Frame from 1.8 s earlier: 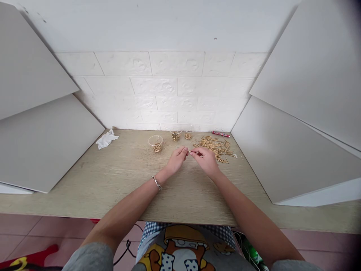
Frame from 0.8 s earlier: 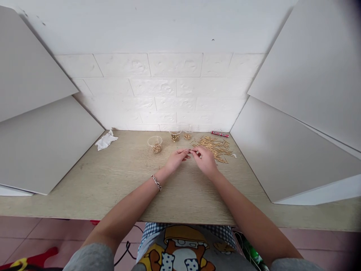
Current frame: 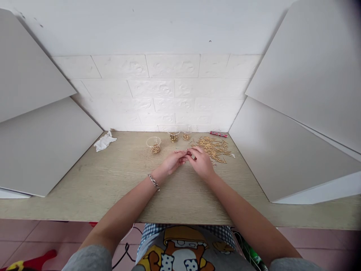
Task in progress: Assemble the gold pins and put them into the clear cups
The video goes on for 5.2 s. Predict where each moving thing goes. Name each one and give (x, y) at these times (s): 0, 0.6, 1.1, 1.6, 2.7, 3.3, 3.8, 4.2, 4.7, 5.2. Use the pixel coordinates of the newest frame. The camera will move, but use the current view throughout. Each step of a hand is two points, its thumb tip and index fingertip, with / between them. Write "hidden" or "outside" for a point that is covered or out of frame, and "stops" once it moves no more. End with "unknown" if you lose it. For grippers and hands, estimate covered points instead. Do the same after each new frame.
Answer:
left hand: (188, 152)/(190, 154) (190, 155)/(192, 162) (181, 154)/(182, 160) (181, 154)/(184, 158) (184, 155)/(188, 152) (185, 156)/(188, 153) (177, 147)/(180, 143) (183, 153)/(187, 150) (185, 155)/(187, 155) (182, 150)/(185, 153)
right hand: (188, 155)/(185, 150) (191, 152)/(190, 157) (188, 157)/(187, 162) (188, 159)/(186, 161) (183, 140)/(186, 139) (182, 134)/(185, 135) (181, 131)/(186, 135) (188, 129)/(189, 129) (186, 155)/(180, 156) (184, 157)/(178, 149)

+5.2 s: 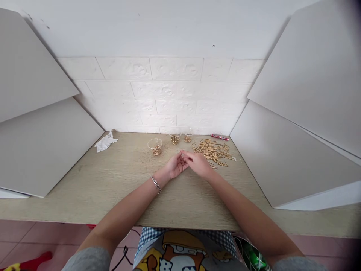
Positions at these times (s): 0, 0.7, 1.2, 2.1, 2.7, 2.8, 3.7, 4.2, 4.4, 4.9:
small gold pin: hidden hidden hidden hidden hidden hidden (196, 150) (191, 152) stops
tiny gold pin cap: hidden (190, 149) (188, 153) (187, 154) (188, 154) (187, 154) (188, 157) (185, 154) stops
left hand: (183, 153)/(187, 155) (185, 153)/(186, 152) (187, 156)/(189, 155) (187, 156)/(189, 155) (188, 156)/(189, 156) (188, 156)/(189, 156) (190, 158)/(188, 157) (187, 152)/(186, 158) stops
right hand: (185, 159)/(179, 151) (191, 149)/(188, 148) (188, 154)/(186, 153) (188, 156)/(185, 155) (188, 156)/(187, 155) (188, 156)/(188, 155) (198, 143)/(200, 152) (189, 154)/(189, 155) stops

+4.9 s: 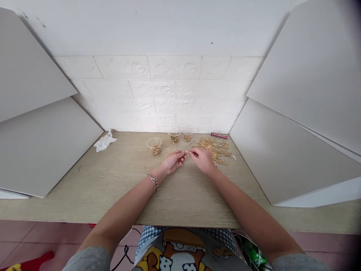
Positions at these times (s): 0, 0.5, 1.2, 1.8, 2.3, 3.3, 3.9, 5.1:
right hand: (190, 153)/(187, 154) (190, 153)/(187, 155) (189, 154)/(187, 157) (189, 155)/(186, 157) (189, 154)/(186, 154) (188, 155)/(187, 158) (190, 155)/(191, 159) (198, 139)/(199, 140)

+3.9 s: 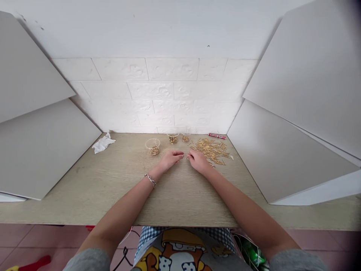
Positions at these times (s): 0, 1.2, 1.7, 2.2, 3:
right hand: (188, 156)/(189, 160) (196, 140)/(198, 141) unknown

